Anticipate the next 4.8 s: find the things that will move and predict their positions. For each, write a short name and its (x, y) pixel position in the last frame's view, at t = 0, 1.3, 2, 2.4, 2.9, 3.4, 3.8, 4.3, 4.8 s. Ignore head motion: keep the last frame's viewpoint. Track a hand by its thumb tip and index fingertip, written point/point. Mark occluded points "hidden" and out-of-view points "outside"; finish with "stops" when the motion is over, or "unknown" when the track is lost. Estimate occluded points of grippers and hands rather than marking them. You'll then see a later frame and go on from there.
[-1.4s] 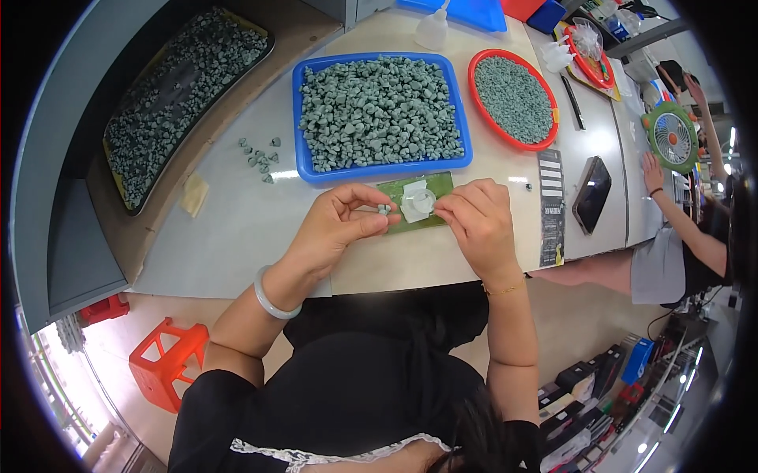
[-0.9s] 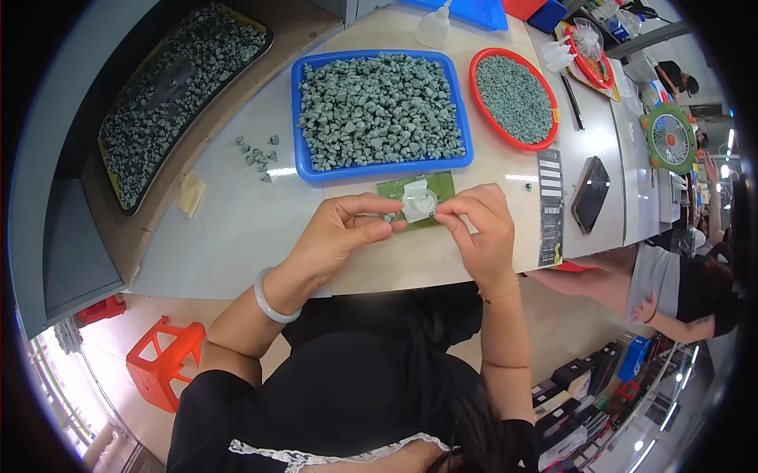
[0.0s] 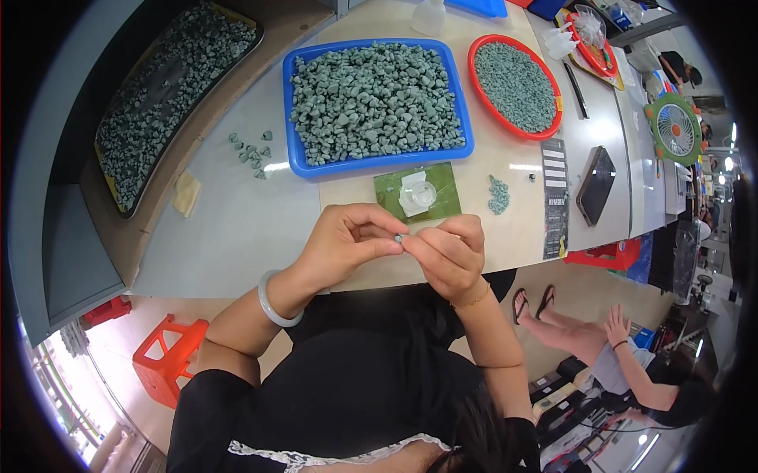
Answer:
green stone piece: hidden hidden (253, 134) (419, 246) (416, 241) (418, 250) (410, 263) (383, 211) (380, 210)
tiny green stone chip: hidden hidden hidden hidden hidden (419, 252) (414, 264) (420, 200) (410, 205)
left hand: (399, 248)/(402, 231) (350, 111)/(352, 88) (246, 133)/(249, 128) (404, 242)/(411, 237) (409, 243)/(417, 234) (413, 254)/(417, 252) (405, 263)/(407, 262) (379, 220)/(387, 206) (377, 220)/(382, 199)
right hand: (413, 252)/(409, 239) (492, 234)/(500, 226) (541, 205)/(541, 203) (510, 184)/(515, 180) (485, 199)/(490, 199) (418, 256)/(425, 247) (416, 265)/(421, 258) (431, 200)/(432, 196) (420, 211)/(425, 202)

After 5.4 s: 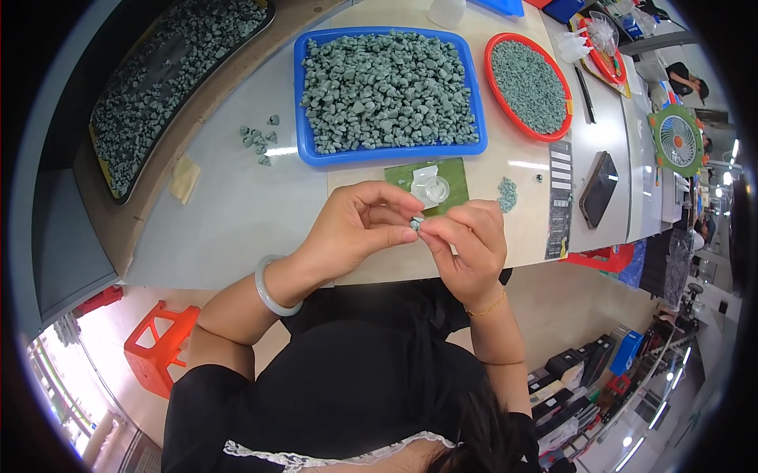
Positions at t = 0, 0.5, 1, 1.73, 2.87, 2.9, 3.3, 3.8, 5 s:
green stone piece: hidden hidden hidden hidden (430, 250) (430, 246) (407, 198) (404, 197) (427, 220)
tiny green stone chip: hidden hidden hidden hidden (433, 251) (434, 247) (444, 198) (444, 198) hidden
left hand: (411, 234)/(416, 206) (417, 244)/(425, 215) (350, 79)/(360, 42) (275, 180)/(278, 170) (427, 251)/(426, 251) (426, 250)/(426, 250) (403, 205)/(406, 192) (403, 207)/(405, 186) (424, 228)/(424, 213)
right hand: (424, 229)/(430, 225) (439, 233)/(445, 234) (462, 214)/(464, 209) (482, 235)/(491, 232) (437, 251)/(445, 244) (438, 248)/(446, 241) (455, 197)/(458, 193) (449, 202)/(456, 196) (500, 218)/(521, 197)

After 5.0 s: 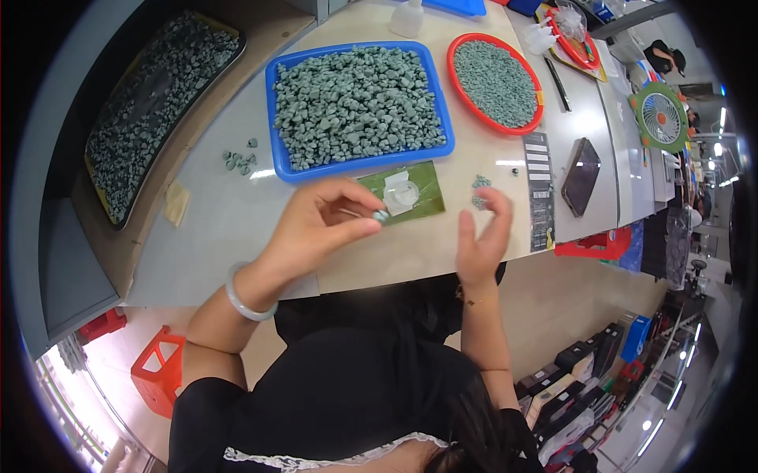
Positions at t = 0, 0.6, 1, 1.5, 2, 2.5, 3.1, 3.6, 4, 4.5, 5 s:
green stone piece: hidden hidden hidden (310, 176) (395, 248) (382, 248) (371, 229) (355, 208) (364, 214) (366, 224) (351, 206)
tiny green stone chip: hidden hidden hidden hidden (398, 246) (385, 249) (403, 214) (396, 198) (385, 217) (369, 226) hidden
left hand: (378, 224)/(377, 210) (226, 119)/(230, 107) (258, 148)/(262, 137) (293, 175)/(301, 163) (386, 252)/(392, 249) (376, 245)/(379, 248) (369, 238)/(378, 227) (355, 218)/(358, 201) (359, 222)/(365, 205) (361, 233)/(368, 216) (347, 215)/(353, 199)
right hand: (461, 212)/(481, 189) (468, 232)/(473, 187) (514, 212)/(522, 188) (502, 193)/(506, 190) (403, 247)/(414, 239) (388, 248)/(395, 239) (406, 217)/(413, 213) (405, 198)/(406, 192) (389, 220)/(396, 214) (378, 230)/(373, 226) (390, 239)/(404, 226)

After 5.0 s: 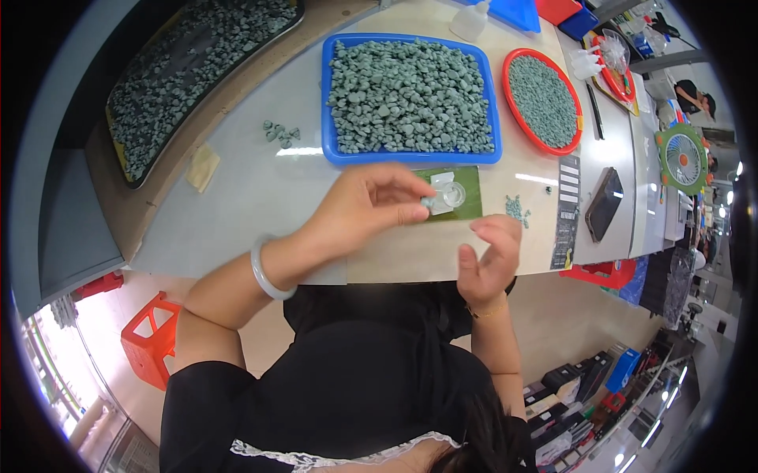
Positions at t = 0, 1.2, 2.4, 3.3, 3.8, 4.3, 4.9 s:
green stone piece: hidden (438, 213) (451, 241) (426, 185) (433, 208) (431, 216) (424, 144)
tiny green stone chip: hidden hidden (453, 243) (457, 196) (448, 213) (436, 218) hidden
left hand: (424, 211)/(430, 195) (428, 212)/(433, 205) (445, 243)/(447, 244) (422, 191)/(426, 177) (432, 219)/(436, 198) (428, 225)/(435, 208) (422, 156)/(424, 139)
right hand: (456, 241)/(476, 231) (540, 215)/(541, 209) (454, 245)/(463, 239) (464, 200)/(468, 195) (448, 216)/(460, 209) (443, 224)/(443, 215) (481, 236)/(491, 224)

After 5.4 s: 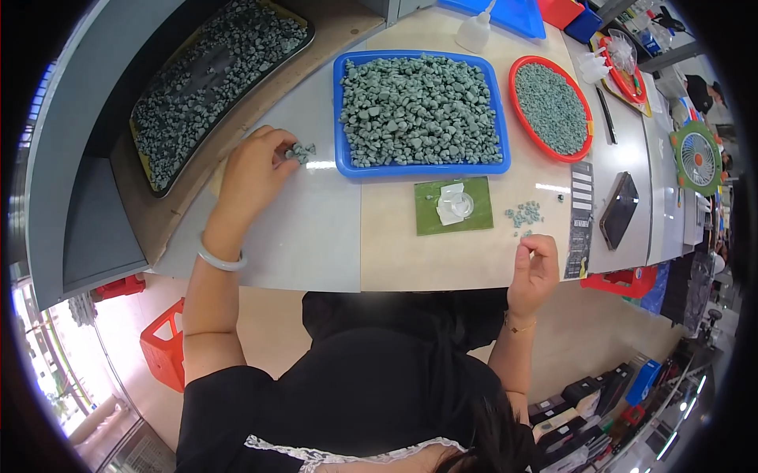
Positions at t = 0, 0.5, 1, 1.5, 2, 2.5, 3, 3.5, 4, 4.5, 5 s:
green stone cluster: hidden hidden (366, 108) (406, 168) (418, 186) hidden hidden hidden hidden hidden hidden
green stone piece: hidden hidden hidden hidden hidden hidden hidden (397, 199) (459, 258) hidden hidden
left hand: (290, 163)/(293, 147) (351, 116)/(363, 110) (361, 114)/(369, 101) (394, 165)/(410, 159) (406, 172)/(426, 180) (358, 94)/(368, 91) (312, 163)/(307, 155) (384, 197)/(393, 188) (450, 255)/(453, 252) (436, 232)/(439, 235) (433, 214)/(439, 211)
right hand: (521, 247)/(523, 242) (498, 253)/(502, 250) (490, 251)/(493, 247) (491, 247)/(491, 243) (489, 248)/(491, 246) (490, 251)/(489, 246) (502, 249)/(505, 246) (562, 226)/(563, 223) (461, 263)/(465, 259) (453, 242)/(460, 238) (460, 268)/(463, 263)

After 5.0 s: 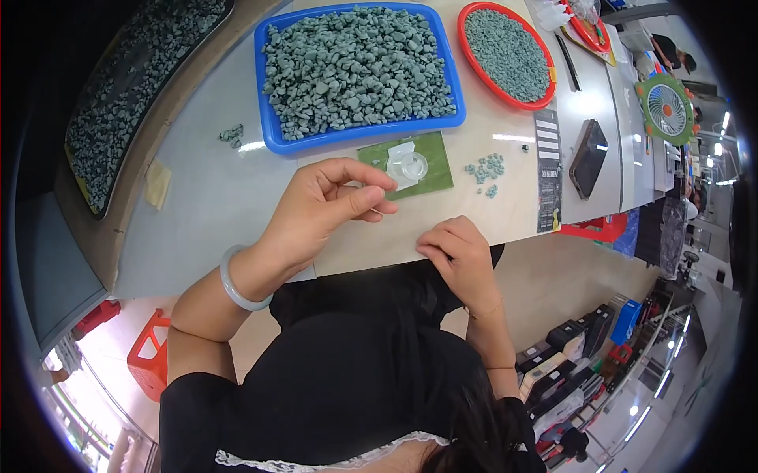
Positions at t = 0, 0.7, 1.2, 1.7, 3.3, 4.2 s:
green stone piece: hidden (397, 237) (363, 195) (326, 171) (346, 128) hidden
tiny green stone chip: hidden (401, 238) (408, 179) (388, 174) hidden hidden
left hand: (379, 189)/(387, 183) (393, 231)/(393, 238) (354, 196)/(362, 193) (317, 176)/(325, 161) (335, 148)/(343, 121) (214, 132)/(215, 115)
right hand: (425, 246)/(428, 240) (398, 241)/(409, 232) (419, 180)/(422, 175) (399, 177)/(399, 168) (470, 243)/(480, 228) (570, 204)/(572, 199)

